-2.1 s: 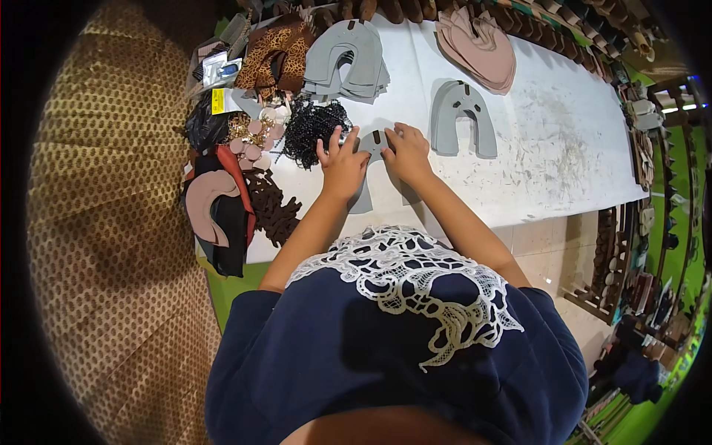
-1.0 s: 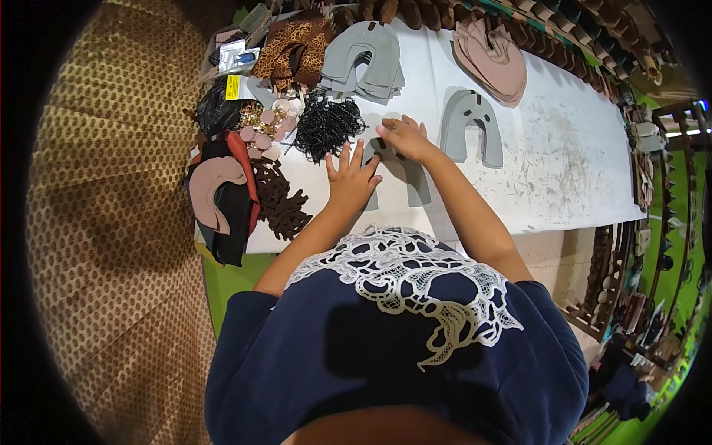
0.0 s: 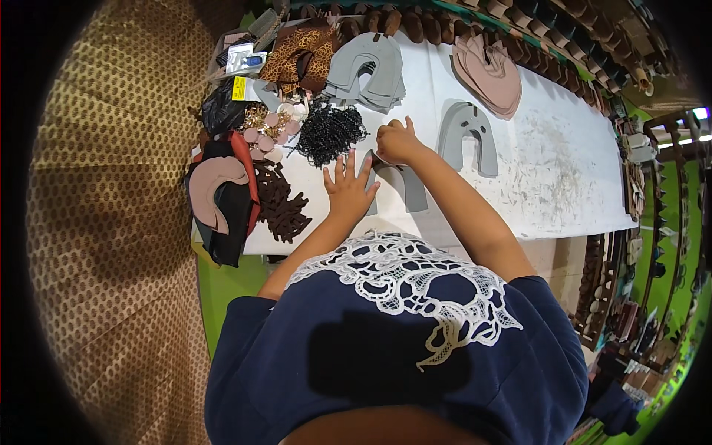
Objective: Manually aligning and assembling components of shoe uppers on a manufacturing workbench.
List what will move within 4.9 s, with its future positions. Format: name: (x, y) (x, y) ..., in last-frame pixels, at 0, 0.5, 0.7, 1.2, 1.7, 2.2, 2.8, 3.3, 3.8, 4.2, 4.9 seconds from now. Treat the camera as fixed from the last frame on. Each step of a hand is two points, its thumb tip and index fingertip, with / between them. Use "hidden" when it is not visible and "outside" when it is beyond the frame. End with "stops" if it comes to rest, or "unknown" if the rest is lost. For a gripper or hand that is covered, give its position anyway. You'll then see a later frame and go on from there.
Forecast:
gray U-shaped shoe upper: (390, 164) (390, 164) (390, 164) (389, 162) (386, 159) (387, 160) (387, 160) (386, 159) (420, 159) (480, 137) (468, 122)
right hand: (384, 153)/(383, 145) (388, 148)/(387, 143) (387, 148)/(386, 144) (367, 156)/(389, 158) (384, 158)/(390, 143) (408, 175)/(406, 165) unknown

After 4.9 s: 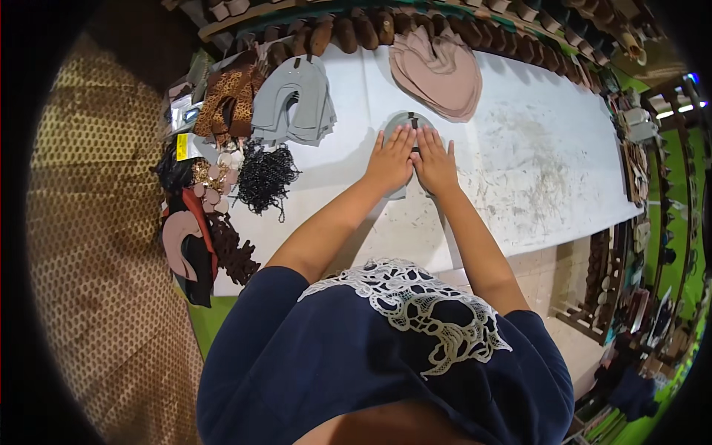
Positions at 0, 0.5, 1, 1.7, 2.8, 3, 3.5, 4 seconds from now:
gray U-shaped shoe upper: (294, 77) (294, 77) (294, 77) (294, 77) (295, 76) (294, 76) (302, 167) (326, 200)
left hand: (410, 159)/(412, 130) (406, 167)/(400, 137) (342, 174)/(327, 151) (262, 123)/(266, 117) (276, 122)/(274, 112) (275, 117)/(273, 111) (286, 200)/(282, 197) (332, 223)/(325, 195)
right hand: (412, 154)/(418, 129) (412, 164)/(425, 138) (360, 176)/(358, 157) (327, 127)/(319, 117) (330, 119)/(330, 115) (332, 116)/(331, 111) (364, 195)/(360, 189) (334, 223)/(335, 196)

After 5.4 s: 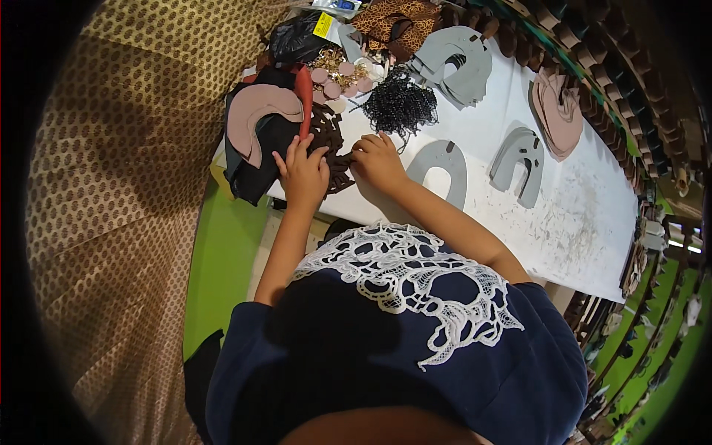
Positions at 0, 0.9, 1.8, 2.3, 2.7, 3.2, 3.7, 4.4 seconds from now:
gray U-shaped shoe upper: (444, 158) (444, 158) (444, 158) (444, 158) (444, 159) (448, 163) (448, 168) (447, 172)
small dark brown strip: (349, 158) (410, 157) (443, 175) (450, 167) (451, 166) (455, 169) (452, 173) hidden
left hand: (320, 162)/(323, 149) (403, 159)/(398, 153) (431, 180)/(428, 173) (428, 162)/(431, 136) (429, 156)/(429, 141) (439, 161)/(433, 155) (443, 177)/(440, 167) (433, 194)/(440, 165)
right hand: (355, 165)/(354, 157) (408, 172)/(410, 167) (444, 172)/(443, 169) (450, 167)/(454, 167) (450, 169)/(453, 166) (443, 181)/(448, 169) (444, 187)/(449, 173) (447, 192)/(454, 182)

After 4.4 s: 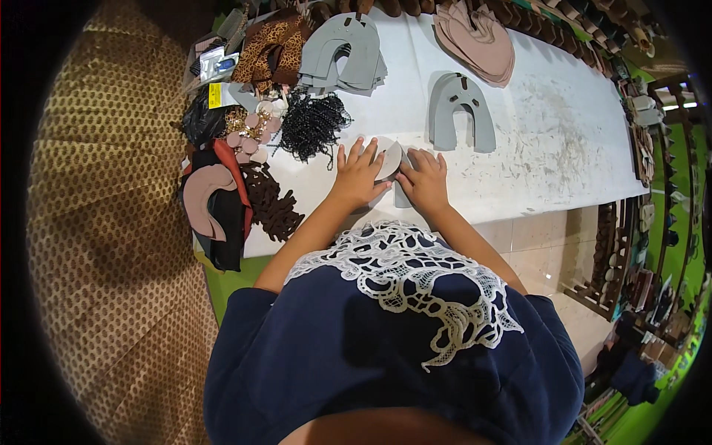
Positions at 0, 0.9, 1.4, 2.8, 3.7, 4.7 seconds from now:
gray U-shaped shoe upper: (388, 160) (386, 155) (382, 150) (381, 149) (373, 148) (373, 148)
left hand: (387, 186)/(381, 155) (384, 169)/(379, 151) (380, 156)/(371, 150) (373, 148)/(370, 135) (376, 177)/(370, 150) (355, 188)/(348, 169)
right hand: (400, 177)/(402, 165) (398, 175)/(396, 159) (398, 175)/(394, 158) (398, 175)/(395, 158) (399, 173)/(397, 156) (366, 179)/(363, 172)

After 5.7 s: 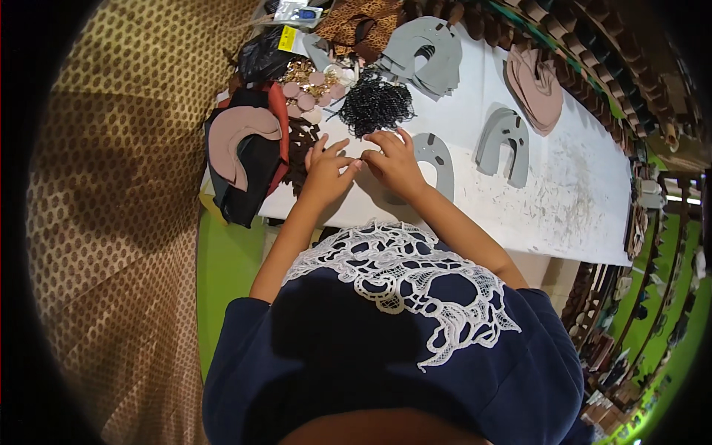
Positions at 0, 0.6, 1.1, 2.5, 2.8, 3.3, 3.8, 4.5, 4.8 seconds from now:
small dark brown strip: (438, 160) (438, 160) (438, 160) hidden hidden (424, 165) (425, 167) (427, 163) (428, 161)
small dark brown strip: (359, 161) (408, 161) (410, 154) hidden hidden (411, 156) (412, 155) (412, 154) (407, 156)
left hand: (357, 166)/(354, 164) (401, 168)/(399, 159) (406, 156)/(403, 152) (409, 170)/(411, 152) (411, 176)/(413, 153) (409, 180)/(408, 157) (408, 178)/(409, 152) (408, 178)/(407, 148) (407, 178)/(410, 155)
right hand: (369, 163)/(366, 157) (410, 165)/(411, 160) (438, 162)/(438, 155) (413, 151)/(420, 145) (411, 150)/(418, 142) (417, 146)/(413, 144) (419, 149)/(417, 148) (424, 140)/(424, 139) (408, 137)/(427, 108)

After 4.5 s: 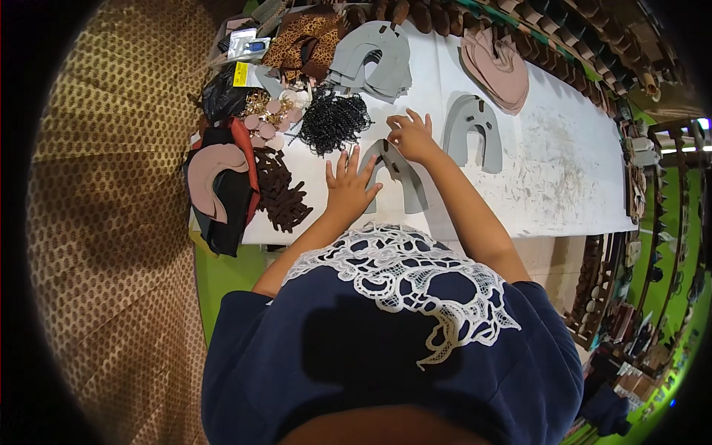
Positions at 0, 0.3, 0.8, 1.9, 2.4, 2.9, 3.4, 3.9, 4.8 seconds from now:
gray U-shaped shoe upper: (387, 157) (384, 161) (387, 154) (387, 154) (387, 154) (387, 154) (387, 154) (387, 154) (429, 154)
small dark brown strip: (394, 167) (395, 165) (401, 163) (399, 160) (399, 160) (399, 160) (399, 160) (399, 160) (440, 163)
small dark brown strip: (378, 160) (373, 163) (379, 159) (375, 158) (375, 158) (375, 158) (375, 158) (375, 158) (417, 158)
left hand: (379, 185)/(372, 156) (377, 185)/(376, 162) (378, 184)/(377, 161) (361, 163)/(358, 155) (369, 175)/(371, 158) (368, 176)/(371, 158) (375, 177)/(378, 159) (373, 180)/(372, 161) (403, 168)/(395, 166)
right hand: (389, 144)/(390, 143) (373, 145)/(387, 112) (389, 157)/(394, 147) (408, 168)/(413, 160) (401, 177)/(403, 165) (398, 182)/(402, 165) (396, 181)/(399, 160) (398, 180)/(403, 161) (451, 175)/(455, 173)

